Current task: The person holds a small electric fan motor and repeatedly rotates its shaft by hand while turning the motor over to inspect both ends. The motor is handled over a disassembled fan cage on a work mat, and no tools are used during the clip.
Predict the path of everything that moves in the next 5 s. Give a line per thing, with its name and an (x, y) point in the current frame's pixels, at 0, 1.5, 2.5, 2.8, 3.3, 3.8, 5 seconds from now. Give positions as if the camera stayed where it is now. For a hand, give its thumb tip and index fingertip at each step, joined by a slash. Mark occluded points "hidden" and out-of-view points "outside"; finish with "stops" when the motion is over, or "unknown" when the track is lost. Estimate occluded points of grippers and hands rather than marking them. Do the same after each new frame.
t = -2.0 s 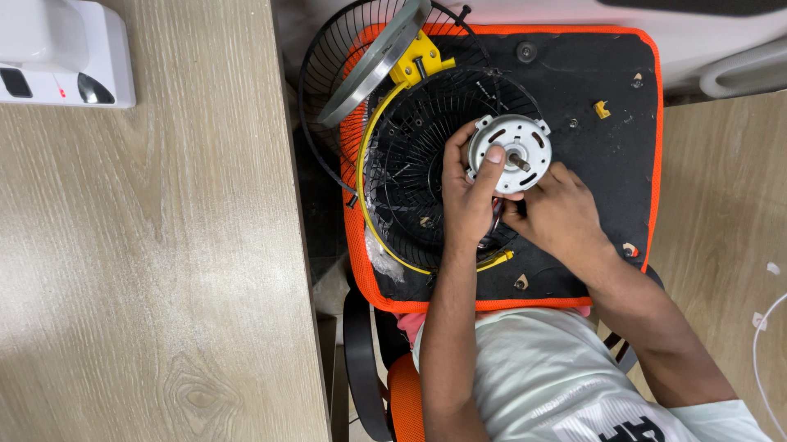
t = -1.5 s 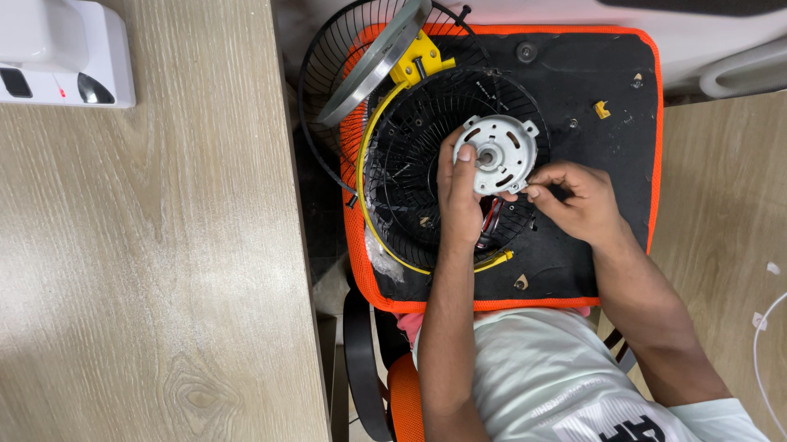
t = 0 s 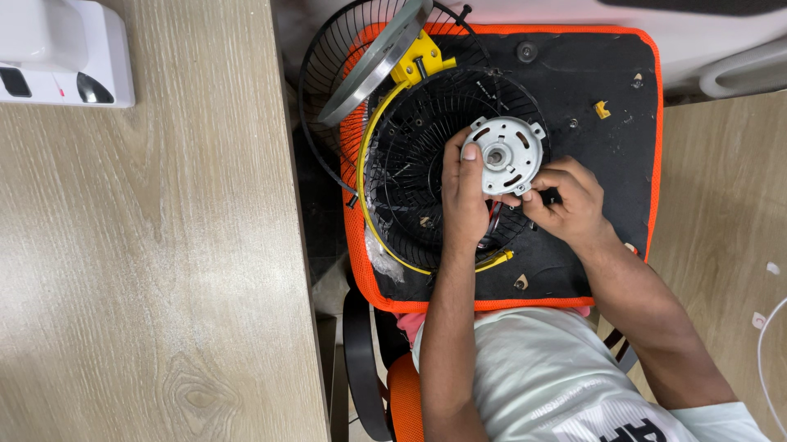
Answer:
silver fan motor: (504, 156) (516, 155) (518, 154) (519, 153) (526, 157) (532, 156) (533, 142)
left hand: (468, 148)/(480, 128) (510, 154)/(481, 126) (517, 156)/(482, 128) (523, 161)/(481, 127) (535, 172)/(492, 129) (554, 189)/(501, 125) (537, 181)/(559, 147)
right hand: (519, 189)/(531, 181) (543, 175)/(525, 171) (546, 177)/(542, 165) (547, 182)/(545, 165) (570, 182)/(537, 140) (545, 179)/(537, 136) (566, 157)/(549, 137)

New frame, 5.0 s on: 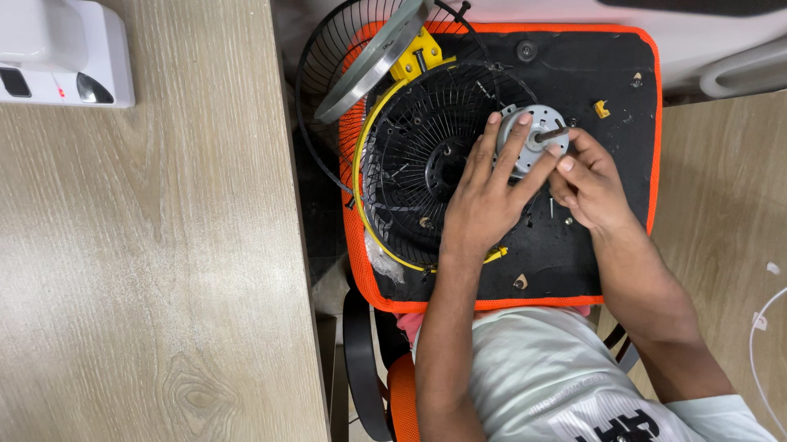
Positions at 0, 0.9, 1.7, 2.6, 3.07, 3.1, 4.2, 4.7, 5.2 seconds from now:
silver fan motor: (532, 141) (525, 127) (506, 126) (504, 126) (516, 127) (520, 128) (530, 136) stops
left hand: (536, 180)/(557, 146) (533, 171)/(550, 143) (525, 158)/(507, 135) (521, 160)/(502, 134) (526, 166)/(523, 154) (526, 166)/(526, 155) (532, 172)/(529, 162) stops
right hand: (565, 156)/(548, 137) (572, 166)/(565, 130) (535, 214)/(540, 189) (529, 205)/(525, 176) (550, 177)/(554, 165) (553, 171)/(559, 161) (535, 178)/(546, 171) (536, 176)/(550, 168) (528, 174)/(564, 157)

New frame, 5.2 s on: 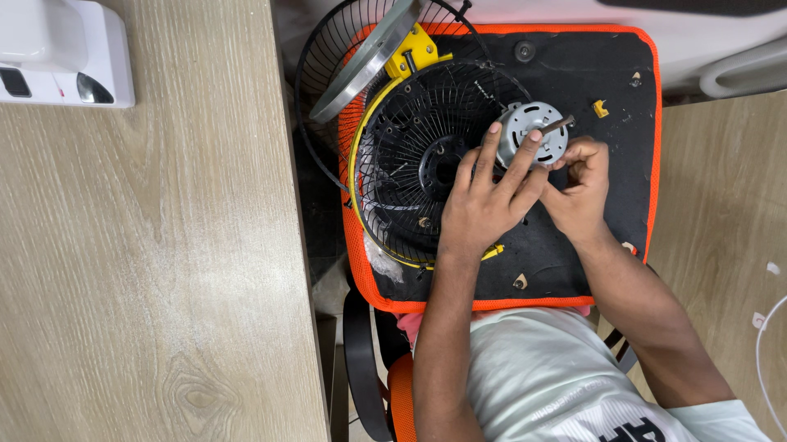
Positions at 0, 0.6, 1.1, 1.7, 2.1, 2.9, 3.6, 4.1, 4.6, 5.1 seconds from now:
right hand: (530, 173)/(566, 156) (535, 184)/(575, 141) (530, 184)/(561, 143) (537, 177)/(560, 136) (539, 182)/(560, 136) (534, 181)/(558, 137) (525, 181)/(562, 141) stops

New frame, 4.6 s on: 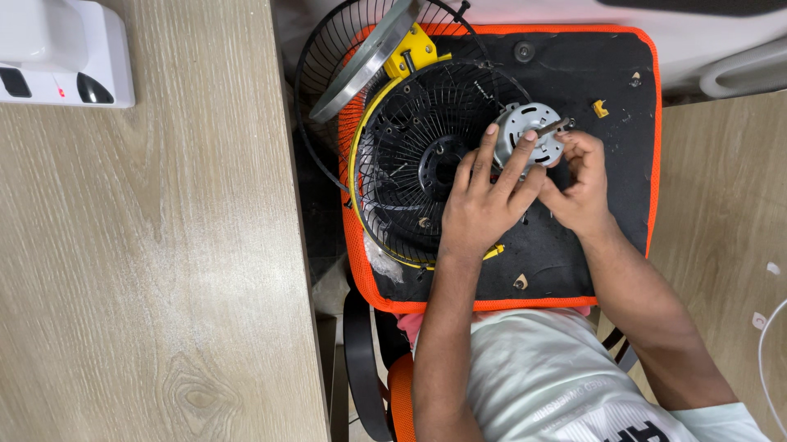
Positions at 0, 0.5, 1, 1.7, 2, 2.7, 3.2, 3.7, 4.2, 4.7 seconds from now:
left hand: (532, 173)/(530, 163) (534, 173)/(532, 163) (532, 176)/(532, 170) (528, 175)/(540, 150) stops
right hand: (532, 174)/(560, 136) (530, 175)/(563, 141) (528, 180)/(566, 143) (530, 184)/(565, 144) (528, 178)/(566, 145) (535, 180)/(563, 141) (539, 185)/(552, 176) (535, 180)/(549, 175) (533, 181)/(567, 144) (535, 181)/(570, 129)

